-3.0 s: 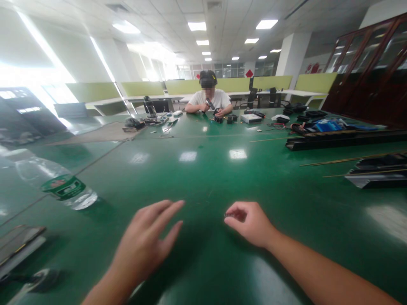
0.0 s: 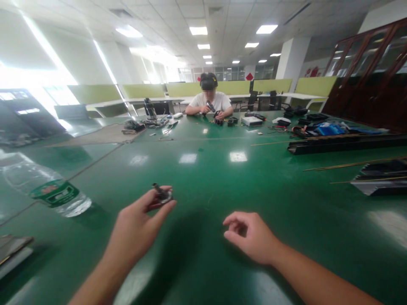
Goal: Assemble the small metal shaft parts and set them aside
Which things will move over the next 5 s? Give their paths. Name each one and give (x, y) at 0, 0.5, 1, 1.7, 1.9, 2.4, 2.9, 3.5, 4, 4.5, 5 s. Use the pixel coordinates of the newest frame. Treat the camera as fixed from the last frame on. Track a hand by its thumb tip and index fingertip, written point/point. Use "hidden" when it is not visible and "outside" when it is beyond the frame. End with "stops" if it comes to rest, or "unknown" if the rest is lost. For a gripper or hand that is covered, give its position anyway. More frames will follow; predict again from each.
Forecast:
metal shaft with silver collar: (163, 195) (215, 215) (224, 225) (225, 220) (226, 220) (219, 221) (224, 223) (224, 225) (224, 225) (223, 225) (219, 223)
small coil spring: (161, 192) (214, 217) (223, 228) (225, 214) (226, 215) (224, 221) (232, 220) (234, 224) stops
left hand: (173, 204)/(168, 192) (218, 221)/(218, 206) (226, 231)/(227, 221) (231, 235)/(231, 219) (230, 235)/(232, 218) (220, 227)/(221, 215) (223, 230)/(228, 215) (224, 232)/(228, 221) (224, 231)/(229, 220) (222, 230)/(227, 219) (218, 229)/(223, 217)
right hand: (226, 234)/(223, 229) (229, 232)/(222, 208) (229, 233)/(220, 217) (229, 229)/(225, 212) (231, 229)/(226, 211) (234, 232)/(226, 211) (233, 232)/(228, 218) (233, 230)/(228, 223) (232, 229)/(228, 226) (231, 230)/(230, 227) (231, 227)/(231, 226)

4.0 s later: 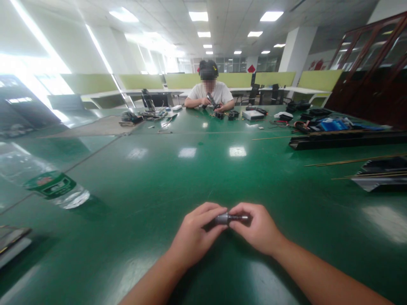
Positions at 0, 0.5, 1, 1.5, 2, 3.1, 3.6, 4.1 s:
metal shaft with silver collar: (225, 219) (223, 219) (219, 217) (217, 213) (215, 212) (156, 199) (115, 227) outside
small coil spring: (235, 219) (236, 218) (235, 217) (236, 213) (238, 211) hidden hidden hidden
left hand: (224, 224)/(229, 213) (222, 223)/(227, 212) (218, 222)/(223, 211) (215, 221)/(221, 208) (214, 218)/(220, 207) (162, 200)/(163, 194) unknown
right hand: (231, 223)/(228, 219) (231, 224)/(230, 220) (231, 220)/(231, 219) (233, 217)/(234, 217) (235, 215)/(236, 216) (250, 204)/(255, 223) (240, 202)/(244, 225) (229, 212)/(233, 228)

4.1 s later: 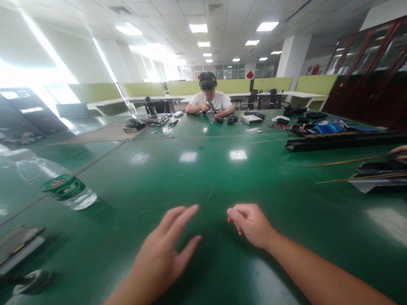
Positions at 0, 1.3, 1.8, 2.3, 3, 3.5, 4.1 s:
small coil spring: hidden hidden hidden hidden (218, 225) (219, 219) (220, 210)
right hand: (227, 210)/(231, 226) (220, 228)/(223, 231) (221, 229)/(222, 231) (222, 230)/(225, 231) (235, 226)/(238, 227) stops

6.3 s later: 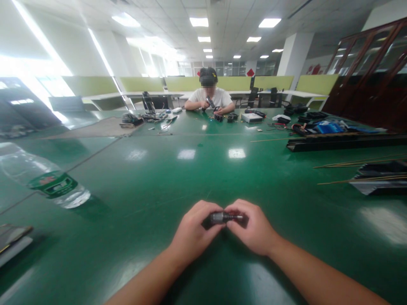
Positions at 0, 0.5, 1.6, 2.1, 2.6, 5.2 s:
metal shaft with silver collar: (221, 218) (220, 219) (219, 218) (217, 216) (214, 213) hidden
left hand: (221, 222)/(222, 214) (222, 224)/(223, 216) (221, 223)/(222, 214) (219, 221)/(219, 211) (215, 218)/(216, 208) (195, 235)/(208, 220)

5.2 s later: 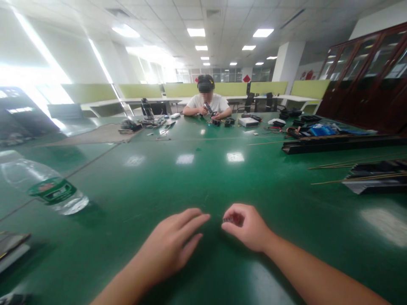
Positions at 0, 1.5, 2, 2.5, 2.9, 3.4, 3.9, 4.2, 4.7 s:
metal shaft with silver collar: hidden hidden hidden (146, 211) (220, 213) (220, 218) (220, 221) (223, 217) (218, 208)
small coil spring: hidden hidden hidden hidden (215, 215) (214, 221) (218, 225) (227, 217) (216, 204)
right hand: (224, 225)/(225, 224) (221, 232)/(221, 231) (221, 234)/(221, 232) (222, 231)/(221, 226) (228, 225)/(231, 218) (229, 225)/(224, 214) (226, 221)/(222, 216) stops

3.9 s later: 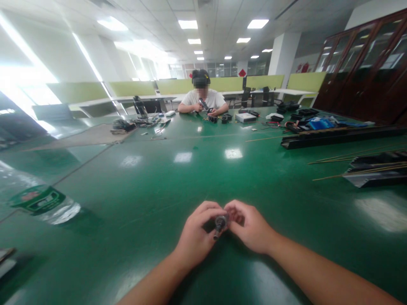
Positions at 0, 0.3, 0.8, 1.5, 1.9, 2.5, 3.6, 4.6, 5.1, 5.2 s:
metal shaft with silver collar: (221, 224) (224, 220) (217, 210) (210, 211) (217, 219) (218, 221) (215, 219) (206, 210) (124, 213) hidden
small coil spring: (219, 229) (228, 220) (216, 206) (214, 211) (226, 218) (230, 220) (231, 216) (236, 211) (233, 213) (231, 214)
left hand: (225, 224)/(228, 217) (226, 225)/(229, 214) (225, 219)/(223, 207) (214, 215)/(215, 206) (220, 224)/(222, 210) (222, 225)/(222, 217) (218, 222)/(218, 214) (208, 214)/(207, 205) (138, 213)/(132, 208) unknown
right hand: (227, 223)/(223, 218) (227, 222)/(223, 217) (224, 221)/(222, 216) (226, 226)/(223, 217) (226, 227)/(223, 215) (226, 226)/(225, 225) (226, 222)/(226, 220) (230, 214)/(231, 213) (227, 219)/(229, 217) (228, 220)/(228, 218)

